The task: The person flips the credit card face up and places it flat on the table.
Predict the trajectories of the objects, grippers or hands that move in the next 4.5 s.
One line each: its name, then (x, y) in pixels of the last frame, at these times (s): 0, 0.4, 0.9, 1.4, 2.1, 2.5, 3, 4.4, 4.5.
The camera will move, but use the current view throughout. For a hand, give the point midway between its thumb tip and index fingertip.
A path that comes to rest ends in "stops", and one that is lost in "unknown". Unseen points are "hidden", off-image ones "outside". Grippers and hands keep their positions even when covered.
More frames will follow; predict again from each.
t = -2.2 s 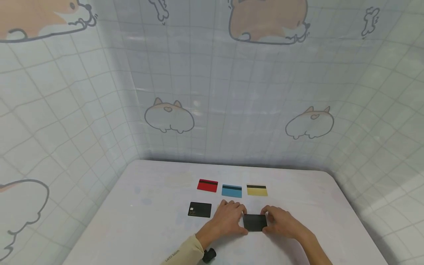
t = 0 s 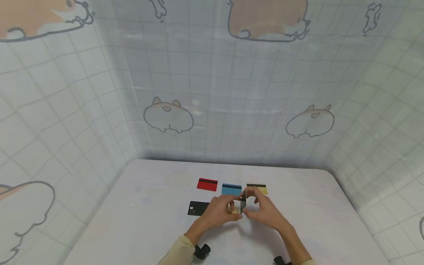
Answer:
black VIP card: (243, 202) (241, 198) (241, 192) (244, 192) (246, 197) (244, 198) (244, 199) (249, 200) (250, 201)
left hand: (237, 210) (234, 204) (233, 197) (230, 197) (232, 201) (232, 201) (232, 201) (236, 203) (237, 204)
right hand: (237, 203) (234, 197) (233, 191) (237, 192) (235, 200) (233, 201) (233, 201) (249, 203) (249, 205)

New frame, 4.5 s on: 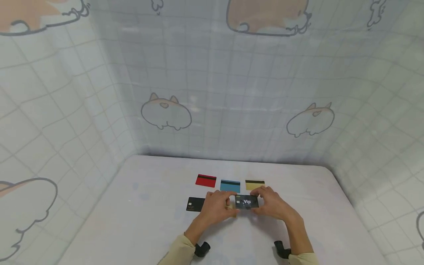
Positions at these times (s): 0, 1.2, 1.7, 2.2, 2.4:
black VIP card: (246, 202) (251, 211) stops
left hand: (233, 205) (236, 214) stops
right hand: (246, 206) (251, 216) stops

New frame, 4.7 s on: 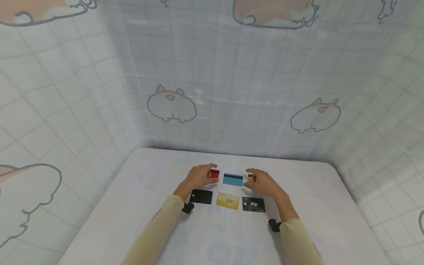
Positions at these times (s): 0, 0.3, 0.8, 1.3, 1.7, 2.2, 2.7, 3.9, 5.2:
left hand: (212, 175) (213, 175) (217, 182) (218, 182) (219, 182) (221, 180) (219, 182) (219, 183) (222, 188)
right hand: (240, 179) (239, 180) (237, 187) (235, 187) (236, 186) (237, 182) (235, 185) (234, 185) (229, 181)

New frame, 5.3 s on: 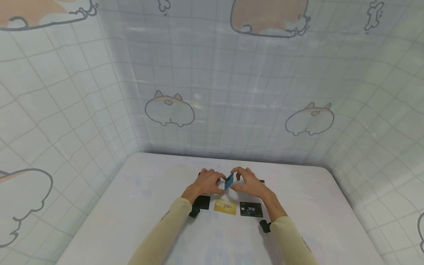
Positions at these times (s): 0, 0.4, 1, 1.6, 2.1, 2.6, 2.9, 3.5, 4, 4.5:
blue credit card: (229, 181) (229, 182) (235, 178) (238, 171) (238, 170) (240, 175) (238, 176) (236, 177) stops
left hand: (220, 187) (222, 189) (224, 184) (223, 177) (224, 176) (224, 179) (221, 180) (218, 180) stops

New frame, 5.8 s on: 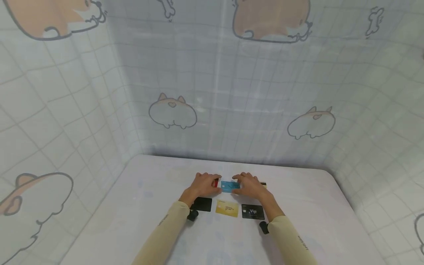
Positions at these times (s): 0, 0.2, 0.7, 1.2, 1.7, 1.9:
left hand: (215, 185) (213, 186) (197, 182) stops
right hand: (226, 187) (222, 188) (218, 186) (215, 188) stops

